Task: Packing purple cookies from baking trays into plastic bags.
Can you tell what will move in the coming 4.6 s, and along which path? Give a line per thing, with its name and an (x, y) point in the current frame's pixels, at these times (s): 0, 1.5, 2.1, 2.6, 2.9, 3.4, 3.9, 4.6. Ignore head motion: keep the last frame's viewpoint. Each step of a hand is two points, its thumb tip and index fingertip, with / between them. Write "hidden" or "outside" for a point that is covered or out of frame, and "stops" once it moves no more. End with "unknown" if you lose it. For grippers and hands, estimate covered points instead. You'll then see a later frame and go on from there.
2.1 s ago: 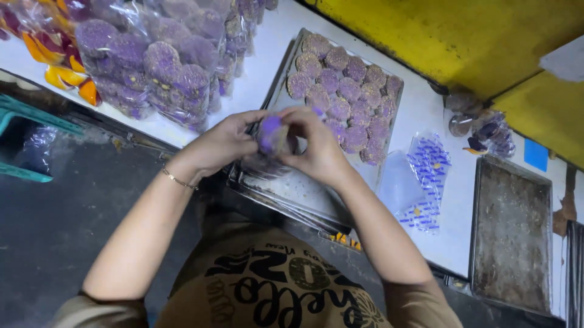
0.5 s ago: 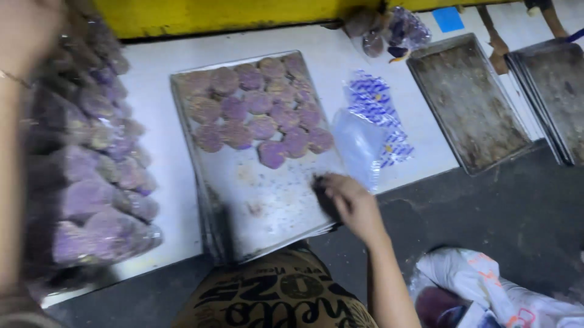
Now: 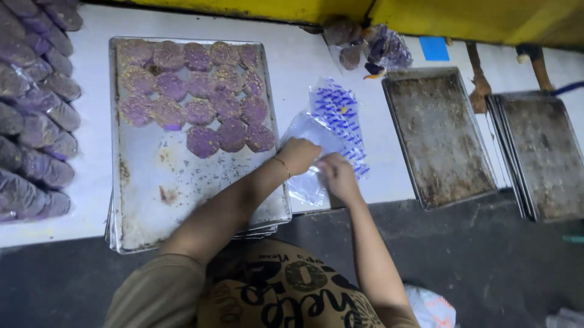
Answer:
clear plastic bag: (308, 178) (147, 222) (215, 225) (209, 226) (192, 217) (149, 211) (145, 184) (146, 182)
purple cookie: (203, 141) (203, 141) (203, 141) (203, 141) (179, 180) hidden hidden hidden
stack of purple cookies: hidden (244, 122) (253, 100) (195, 149) (174, 160) (147, 198) (138, 188) (151, 188)
stack of purple cookies: hidden hidden hidden hidden (138, 108) (138, 108) (134, 106) (141, 157)
left hand: (307, 158)/(317, 154) (115, 204)/(134, 198) (177, 214)/(196, 206) (169, 235)/(184, 218) (162, 221)/(171, 200) (140, 194)/(152, 162) (116, 207)/(136, 161) (110, 185)/(113, 141)
right hand: (317, 162)/(317, 164) (246, 128)/(254, 112) (248, 109)/(259, 86) (184, 172)/(192, 126) (183, 194)/(174, 141) (172, 191)/(169, 198) (134, 131)/(101, 97) (141, 169)/(101, 157)

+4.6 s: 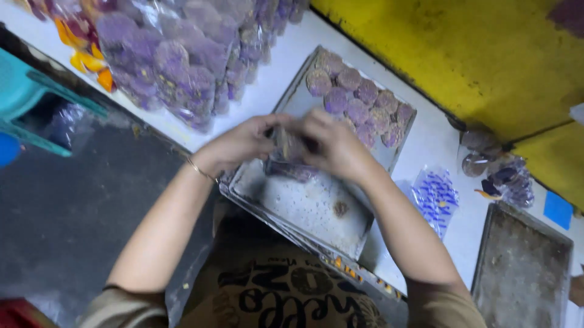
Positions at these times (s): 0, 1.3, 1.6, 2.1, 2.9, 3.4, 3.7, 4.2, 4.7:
clear plastic bag: (399, 217) (399, 217) (389, 225) (389, 244) (265, 170) (270, 189) (297, 200) (309, 213) (293, 172)
stack of purple cookies: hidden hidden hidden hidden (360, 132) (394, 129) (406, 116) (340, 139) (298, 169)
right hand: (299, 153)/(289, 129) (369, 236)/(374, 231) (380, 233)/(376, 234) (401, 220)/(397, 227) (327, 139)/(336, 135) (386, 137)/(404, 125) (390, 125)/(414, 109) (325, 147)/(356, 120) (305, 187)/(296, 173)

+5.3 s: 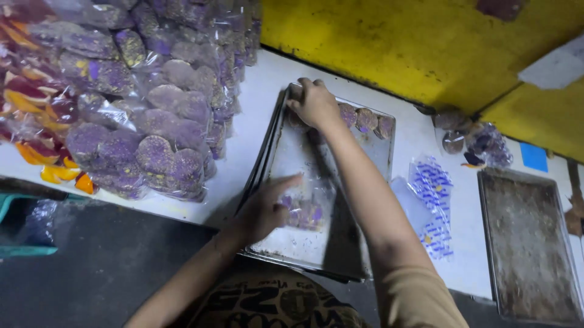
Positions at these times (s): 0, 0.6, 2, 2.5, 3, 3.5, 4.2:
clear plastic bag: (410, 217) (410, 217) (410, 217) (401, 213) (411, 231) (280, 194) (310, 214)
stack of purple cookies: (303, 213) (316, 216) hidden hidden hidden hidden hidden
stack of purple cookies: (297, 98) (315, 161) hidden hidden hidden hidden hidden
right hand: (291, 104)/(298, 91) (317, 169)/(322, 135) (407, 209)/(411, 194) (390, 233)/(389, 233) (437, 210)/(448, 205) (308, 142)/(321, 125) (338, 146)/(346, 133)

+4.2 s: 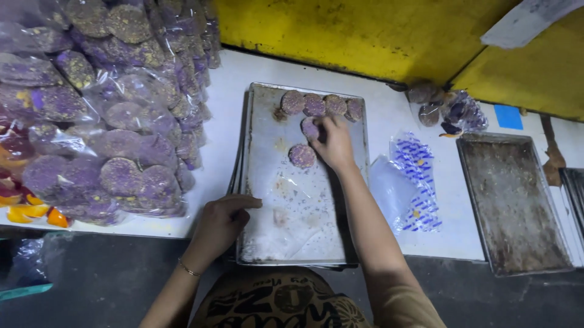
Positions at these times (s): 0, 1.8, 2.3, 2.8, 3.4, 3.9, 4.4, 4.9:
metal baking tray: (301, 171) (301, 171) (301, 171) (301, 171) (301, 171) (301, 171) (301, 171) (332, 175)
clear plastic bag: (292, 210) (295, 199) (299, 192) (299, 200) (290, 188) (269, 186) (123, 63) hidden
stack of purple cookies: (311, 128) (296, 189) (295, 191) (301, 189) (289, 193) (277, 185) (129, 61) hidden
pair of purple cookies: (303, 104) (303, 104) (293, 104) (311, 102) (295, 172) hidden hidden hidden
left hand: (245, 214)/(261, 206) (289, 186)/(303, 169) (284, 197)/(292, 163) (289, 189)/(295, 157) (282, 163)/(297, 141) (262, 167)/(271, 165) (122, 43)/(106, 40) (257, 139)/(279, 115)
right hand: (313, 137)/(319, 123) (309, 194)/(291, 187) (301, 123)/(284, 97) (321, 111)/(305, 92) (300, 179)/(287, 173) (283, 184)/(287, 153) (292, 274)/(283, 286) (345, 253)/(351, 253)

